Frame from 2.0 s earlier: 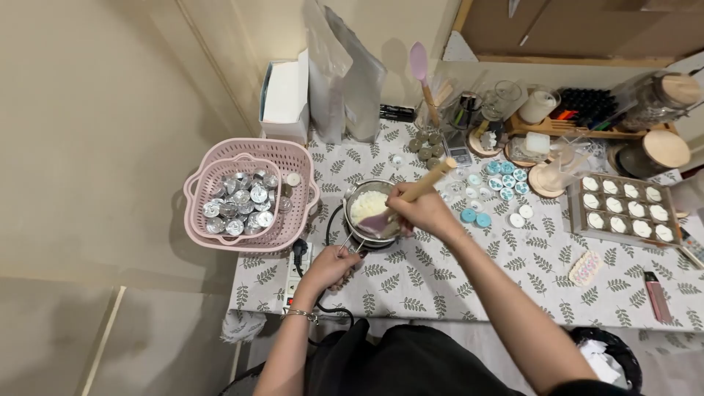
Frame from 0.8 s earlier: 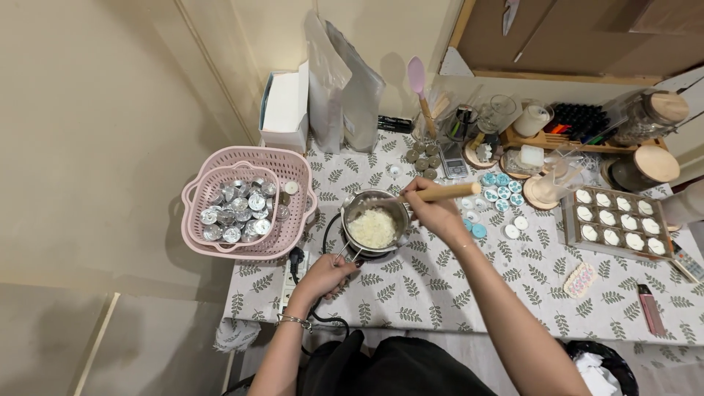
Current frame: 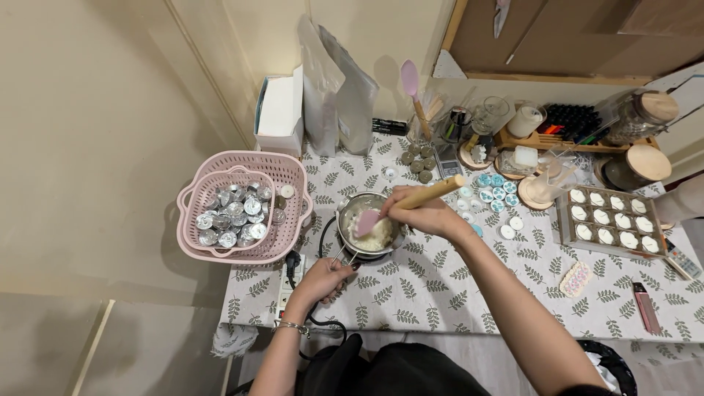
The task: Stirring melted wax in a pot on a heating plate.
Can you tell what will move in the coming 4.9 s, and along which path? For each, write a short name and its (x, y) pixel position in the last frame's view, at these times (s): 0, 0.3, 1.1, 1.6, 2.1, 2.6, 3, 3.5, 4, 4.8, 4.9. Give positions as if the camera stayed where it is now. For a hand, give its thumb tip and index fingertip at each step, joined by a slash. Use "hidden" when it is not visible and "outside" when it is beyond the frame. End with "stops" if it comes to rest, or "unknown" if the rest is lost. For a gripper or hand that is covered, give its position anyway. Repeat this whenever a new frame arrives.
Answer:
pink silicone spoon with wooden handle: (404, 204) (396, 183) (376, 190) (384, 191) (416, 207) (397, 218) (403, 227) (404, 221) (410, 217) (415, 220) (408, 225)
right hand: (392, 214)/(383, 216) (385, 191)/(387, 191) (368, 196)/(367, 198) (377, 199)/(375, 196) (403, 210)/(403, 215) (383, 223)/(383, 226) (391, 224)/(391, 230) (393, 221)/(390, 229) (396, 216)/(397, 226) (400, 219)/(399, 229) (389, 223)/(393, 237)

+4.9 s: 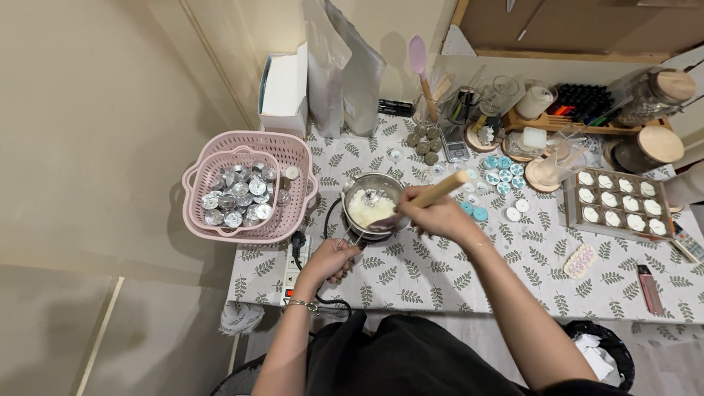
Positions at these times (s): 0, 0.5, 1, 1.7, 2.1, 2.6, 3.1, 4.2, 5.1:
pink silicone spoon with wooden handle: (416, 204) (408, 197) (410, 190) (409, 195) (419, 190) (423, 196) (434, 214) (421, 233) (401, 198)
right hand: (397, 202)/(400, 216) (393, 198)/(391, 205) (397, 188)/(392, 195) (394, 192)/(387, 199) (410, 184)/(403, 189) (411, 189)/(403, 192) (419, 202)/(408, 201) (408, 221)/(402, 212) (391, 201)/(391, 200)

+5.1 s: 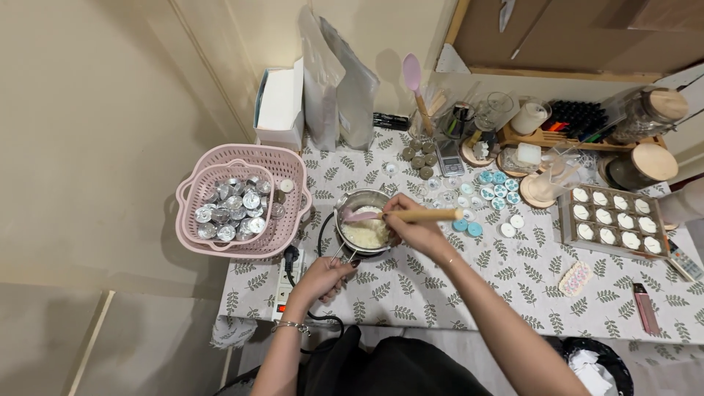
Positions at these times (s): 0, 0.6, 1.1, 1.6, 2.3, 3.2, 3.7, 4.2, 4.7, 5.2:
pink silicone spoon with wooden handle: (396, 216) (410, 210) (404, 202) (391, 208) (399, 210) (400, 206) (393, 187) (410, 192) (400, 190) (411, 210)
right hand: (386, 218)/(385, 217) (396, 213)/(393, 216) (389, 214)/(393, 223) (377, 208)/(378, 215) (385, 210)/(380, 217) (384, 211)/(383, 223) (379, 199)/(378, 208) (395, 196)/(398, 204) (388, 194)/(393, 199) (399, 217)/(392, 225)

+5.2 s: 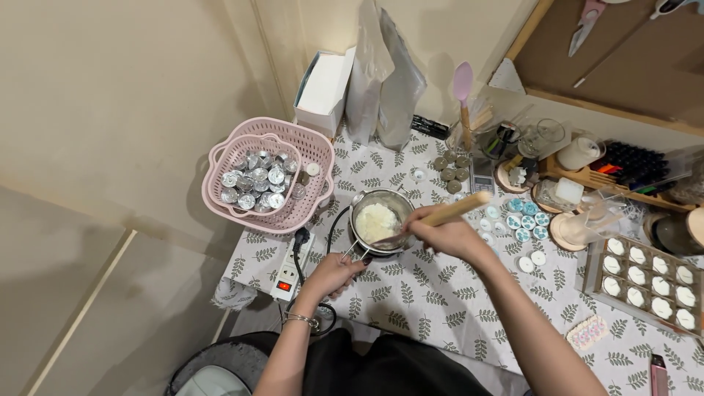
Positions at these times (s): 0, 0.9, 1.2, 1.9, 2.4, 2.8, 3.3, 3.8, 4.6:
pink silicone spoon with wooden handle: (427, 221) (413, 218) (411, 213) (421, 204) (421, 215) (416, 217) (414, 218) (413, 216) (414, 202)
right hand: (413, 226)/(405, 232) (403, 221)/(399, 221) (398, 214)/(396, 220) (407, 203)/(402, 206) (406, 214)/(401, 220) (400, 217)/(400, 220) (399, 222)/(396, 226) (402, 224)/(393, 225) (399, 205)/(401, 210)

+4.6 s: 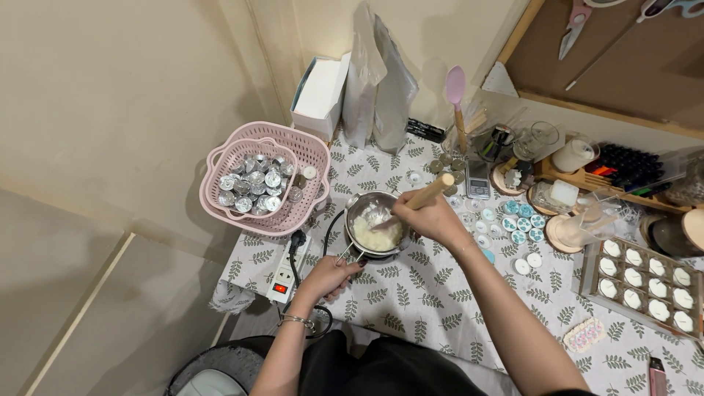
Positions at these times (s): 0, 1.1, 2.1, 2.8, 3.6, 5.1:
pink silicone spoon with wooden handle: (411, 205) (412, 210) (439, 208) (421, 210) (401, 195) (462, 201)
right hand: (396, 207)/(398, 213) (397, 212)/(392, 213) (421, 204)/(412, 204) (405, 216)/(400, 219) (389, 204)/(391, 207) (448, 210)/(439, 214)

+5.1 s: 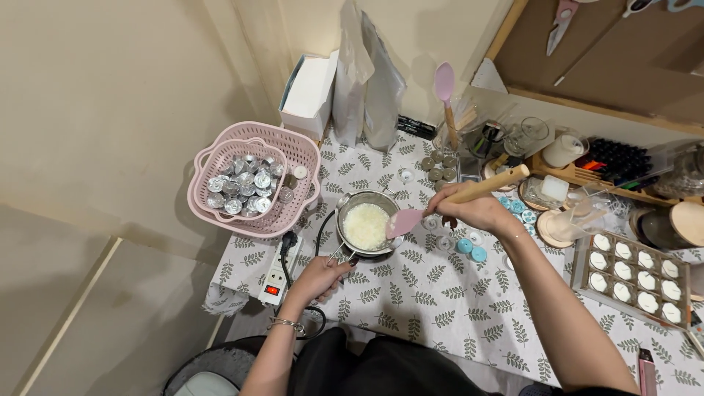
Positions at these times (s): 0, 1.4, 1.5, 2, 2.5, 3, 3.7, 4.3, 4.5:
pink silicone spoon with wooden handle: (451, 199) (471, 221) (474, 222) (483, 205) (388, 186) (389, 196) (433, 191) (464, 202) (463, 203)
right hand: (437, 208)/(429, 213) (468, 212)/(461, 217) (470, 212)/(463, 219) (470, 198)/(465, 206) (375, 185)/(386, 189) (378, 199)/(387, 205) (424, 193)/(417, 194) (457, 208)/(447, 206) (454, 210)/(444, 208)

